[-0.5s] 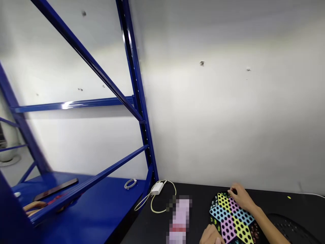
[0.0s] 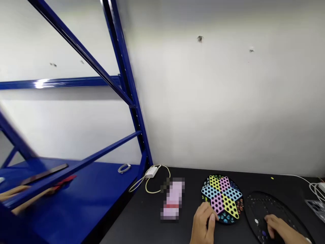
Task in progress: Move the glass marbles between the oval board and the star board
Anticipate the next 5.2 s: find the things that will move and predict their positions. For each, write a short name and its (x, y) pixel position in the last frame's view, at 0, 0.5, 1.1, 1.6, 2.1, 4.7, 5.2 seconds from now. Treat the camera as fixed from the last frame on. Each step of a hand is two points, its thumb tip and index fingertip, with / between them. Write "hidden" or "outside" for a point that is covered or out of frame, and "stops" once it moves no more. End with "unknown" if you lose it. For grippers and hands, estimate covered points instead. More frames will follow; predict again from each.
black oval board lid with printed top: (277, 218) (241, 205) (221, 197) (221, 199) (221, 200) (271, 206) (271, 206)
left hand: (212, 214)/(218, 223) (208, 203)/(214, 207) (207, 195)/(205, 182) (209, 196)/(206, 182) (210, 196)/(205, 182) (208, 187)/(204, 191) (205, 174)/(204, 186)

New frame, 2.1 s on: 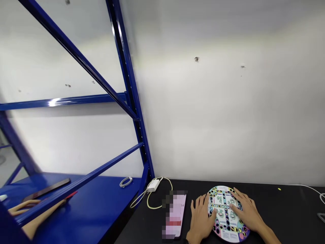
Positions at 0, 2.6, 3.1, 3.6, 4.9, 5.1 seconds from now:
black oval board lid with printed top: (227, 213) (281, 219) stops
left hand: (215, 209)/(210, 194) (213, 199)/(209, 203) (209, 185)/(209, 198) (244, 221)/(245, 218) (206, 210)/(205, 207) (203, 210)/(205, 214)

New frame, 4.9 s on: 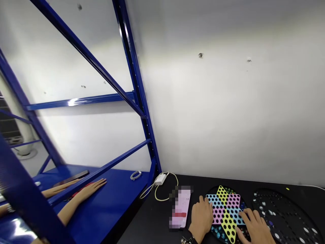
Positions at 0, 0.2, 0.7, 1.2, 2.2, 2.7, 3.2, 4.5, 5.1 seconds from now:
handful of yellow glass marbles: hidden hidden hidden (263, 225) (273, 230) stops
left hand: (209, 205)/(209, 203) (207, 205)/(209, 209) (203, 193)/(207, 205) (243, 226)/(240, 211) (210, 204)/(207, 197) (206, 208)/(211, 206) (209, 200)/(208, 207) (217, 231)/(215, 226) (211, 201)/(208, 196)
right hand: (237, 225)/(237, 217) (237, 225)/(236, 216) (243, 209)/(241, 213) (255, 203)/(251, 210) (231, 243)/(229, 226) unknown

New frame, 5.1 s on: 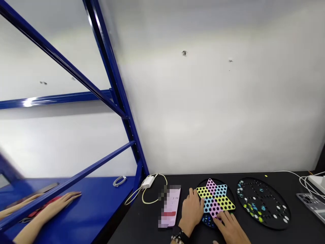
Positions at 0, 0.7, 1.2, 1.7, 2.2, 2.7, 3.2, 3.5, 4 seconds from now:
handful of red glass marbles: hidden hidden (230, 216) (246, 213) (263, 210) (263, 210) (263, 210) (263, 210) hidden
handful of dark blue glass marbles: (207, 220) (207, 220) (207, 220) (207, 220) (207, 220) hidden hidden hidden (233, 208)
left hand: (199, 197)/(197, 193) (197, 195)/(198, 202) (236, 215)/(233, 214) (212, 227)/(198, 199) (192, 203)/(194, 194) (197, 195)/(198, 195) (194, 189)/(194, 197) (192, 188)/(194, 198) (236, 212)/(235, 201)
right hand: (212, 238)/(212, 220) (216, 233)/(214, 228) (228, 204)/(218, 211) (249, 193)/(251, 200) (220, 217)/(218, 207) (220, 226)/(216, 219) (218, 216)/(220, 217) (217, 205)/(219, 213) (231, 192)/(231, 200)

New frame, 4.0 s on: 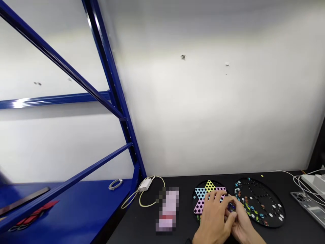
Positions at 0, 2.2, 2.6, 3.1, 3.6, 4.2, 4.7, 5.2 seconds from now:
left hand: (233, 211)/(232, 201) (194, 204)/(198, 204) (192, 192)/(194, 205) (218, 192)/(218, 207) (228, 204)/(228, 189) (215, 223)/(213, 202) (214, 230)/(218, 220) (215, 230)/(218, 222)
right hand: (229, 191)/(228, 199) (218, 236)/(213, 223) (217, 226)/(216, 219) (225, 197)/(217, 203) (240, 181)/(241, 192) (232, 200)/(229, 189) (224, 233)/(215, 212) (224, 233)/(216, 212)

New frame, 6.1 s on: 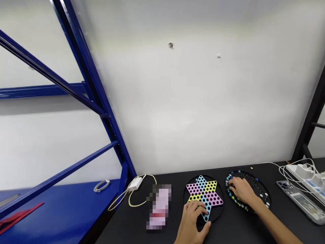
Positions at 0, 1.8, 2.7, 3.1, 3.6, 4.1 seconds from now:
left hand: (206, 222)/(207, 217) (205, 217)/(207, 216) stops
right hand: (232, 186)/(230, 187) (236, 194)/(235, 194) (249, 192)/(254, 197) (262, 179)/(261, 187) (253, 208)/(261, 215) (227, 172)/(230, 183)

